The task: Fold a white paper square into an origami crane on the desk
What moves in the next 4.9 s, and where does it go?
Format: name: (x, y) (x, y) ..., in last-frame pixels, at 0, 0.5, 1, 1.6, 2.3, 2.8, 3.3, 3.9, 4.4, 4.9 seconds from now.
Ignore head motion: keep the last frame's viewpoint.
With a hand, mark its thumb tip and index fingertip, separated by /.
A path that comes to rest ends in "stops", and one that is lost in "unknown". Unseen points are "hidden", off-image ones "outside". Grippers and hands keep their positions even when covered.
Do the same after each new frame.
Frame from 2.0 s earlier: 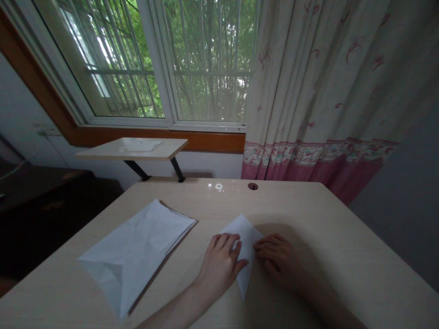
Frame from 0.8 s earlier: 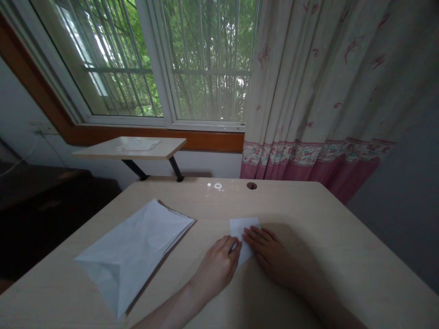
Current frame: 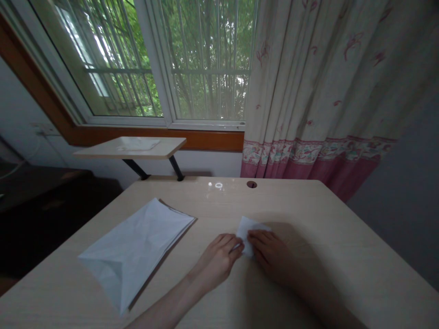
small folded white origami paper: (249, 238) (249, 240) (249, 243) (250, 249) stops
left hand: (240, 254)/(248, 249) (242, 259)/(245, 258) (240, 252)/(242, 256) (241, 257)/(241, 258) (242, 250)/(240, 254) (242, 251)/(239, 252) (243, 251)/(237, 251) (243, 252)/(236, 250) (238, 253)/(234, 251) (236, 251)/(235, 241)
right hand: (258, 250)/(247, 241) (262, 261)/(248, 244) (255, 253)/(250, 255) (254, 252)/(254, 258) (253, 248)/(253, 252) (253, 248)/(253, 249) (255, 248)/(257, 249) (260, 248)/(260, 248) (263, 249)/(262, 249) (264, 248)/(261, 250)

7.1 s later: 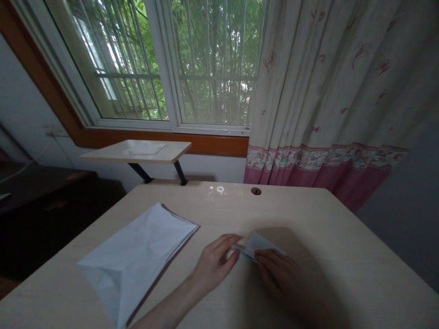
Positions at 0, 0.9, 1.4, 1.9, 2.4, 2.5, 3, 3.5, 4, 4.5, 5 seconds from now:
small folded white origami paper: (258, 249) (259, 254) (252, 263) (250, 264) (249, 266) (248, 266) (249, 266) (249, 267) (251, 268) (250, 262) (254, 260)
left hand: (236, 252)/(242, 240) (241, 258)/(243, 254) (242, 252)/(240, 240) (237, 253)/(241, 244) (239, 258)/(248, 254) (238, 259)/(250, 254) (245, 291)/(250, 255) (246, 294)/(248, 256) (250, 306)/(252, 254) (249, 297)/(246, 246) (251, 303)/(251, 257)
right hand: (264, 269)/(253, 261) (272, 248)/(263, 250) (266, 255)/(258, 249) (267, 256)/(259, 242) (262, 263)/(250, 251) (262, 263)/(249, 252) (259, 288)/(251, 251) (261, 300)/(252, 251) (260, 293)/(252, 251) (265, 262)/(257, 246) (274, 244)/(272, 239)

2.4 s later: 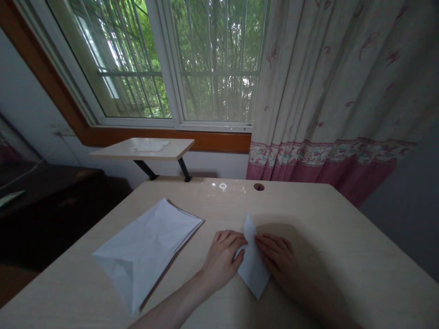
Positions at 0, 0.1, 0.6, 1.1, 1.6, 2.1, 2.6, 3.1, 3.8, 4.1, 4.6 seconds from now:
small folded white origami paper: (252, 258) (252, 258) (253, 257) (253, 258) (255, 259) (254, 254) (257, 251) (257, 249) (255, 247) stops
left hand: (243, 250)/(252, 246) (242, 251)/(254, 247) (249, 280)/(253, 248) (250, 283)/(252, 248) (254, 294)/(256, 246) (253, 286)/(250, 238) (255, 291)/(254, 249) (254, 287)/(254, 241) (253, 260)/(256, 251) (253, 265)/(254, 247) (251, 267)/(254, 248)
right hand: (266, 255)/(253, 244) (265, 255)/(253, 244) (263, 278)/(255, 244) (264, 288)/(256, 244) (264, 282)/(255, 243) (268, 253)/(260, 239) (277, 237)/(276, 232) (275, 242)/(265, 228) (270, 247)/(259, 229) (271, 247)/(259, 228) (265, 255)/(250, 243)

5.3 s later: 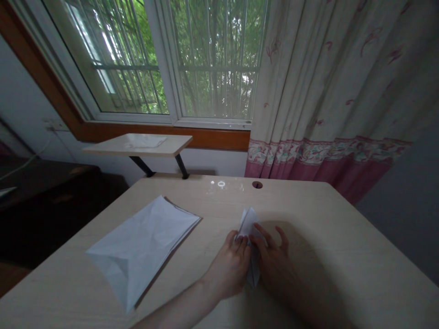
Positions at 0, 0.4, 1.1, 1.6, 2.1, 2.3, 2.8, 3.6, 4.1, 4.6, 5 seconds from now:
left hand: (248, 269)/(249, 250) (248, 269)/(249, 248) (250, 266)/(252, 247) (247, 270)/(250, 249) (247, 265)/(252, 258) (254, 270)/(257, 260) (257, 279)/(258, 260) (252, 267)/(248, 252) (252, 258)/(244, 256) (250, 252)/(240, 253) (249, 251)/(241, 252)
right hand: (259, 253)/(247, 243) (258, 253)/(249, 243) (260, 257)/(248, 244) (259, 255)/(249, 246) (265, 251)/(255, 245) (265, 251)/(255, 245) (275, 244)/(261, 239) (269, 251)/(264, 250) (263, 251)/(263, 256) (264, 245)/(259, 243) (261, 246)/(259, 237)

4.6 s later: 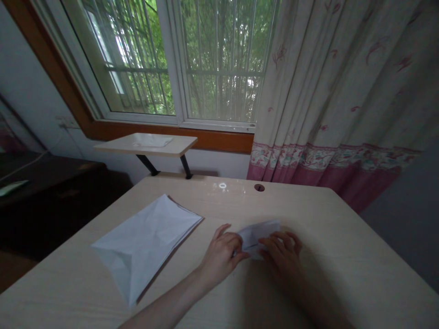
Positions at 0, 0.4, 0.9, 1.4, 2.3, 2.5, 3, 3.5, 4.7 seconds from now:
small folded white origami paper: (255, 239) (255, 240) (255, 241) (256, 245) (253, 246) (253, 246) (258, 244) (258, 245) (255, 249)
left hand: (250, 254)/(241, 255) (249, 253)/(241, 253) (243, 247)/(241, 244) (248, 252)/(244, 251) (248, 257)/(243, 248) (244, 252)/(244, 250) (245, 263)/(261, 261) (244, 261)/(261, 264) (238, 256)/(255, 247)
right hand: (265, 248)/(260, 245) (262, 248)/(260, 239) (265, 246)/(267, 251) (264, 248)/(268, 253) (259, 250)/(260, 250) (260, 248)/(261, 250) (267, 247)/(272, 227) (274, 241)/(273, 224) (268, 252)/(254, 244)

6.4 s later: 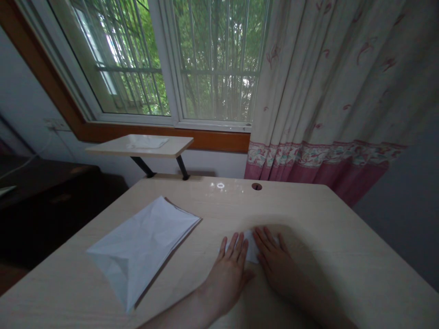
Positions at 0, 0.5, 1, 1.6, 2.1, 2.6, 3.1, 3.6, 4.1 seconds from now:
left hand: (249, 269)/(250, 243) (245, 269)/(247, 242) (244, 254)/(244, 237) (245, 254)/(246, 236) (247, 257)/(252, 242) (246, 258)/(251, 241) (245, 258)/(247, 242) (247, 256)/(247, 251) (245, 250)/(246, 251)
right hand: (263, 256)/(252, 235) (263, 255)/(254, 235) (268, 249)/(261, 229) (271, 243)/(262, 237) (277, 246)/(262, 242) (276, 255)/(256, 240) (269, 261)/(254, 242) (262, 259)/(247, 248) (259, 257)/(248, 251)

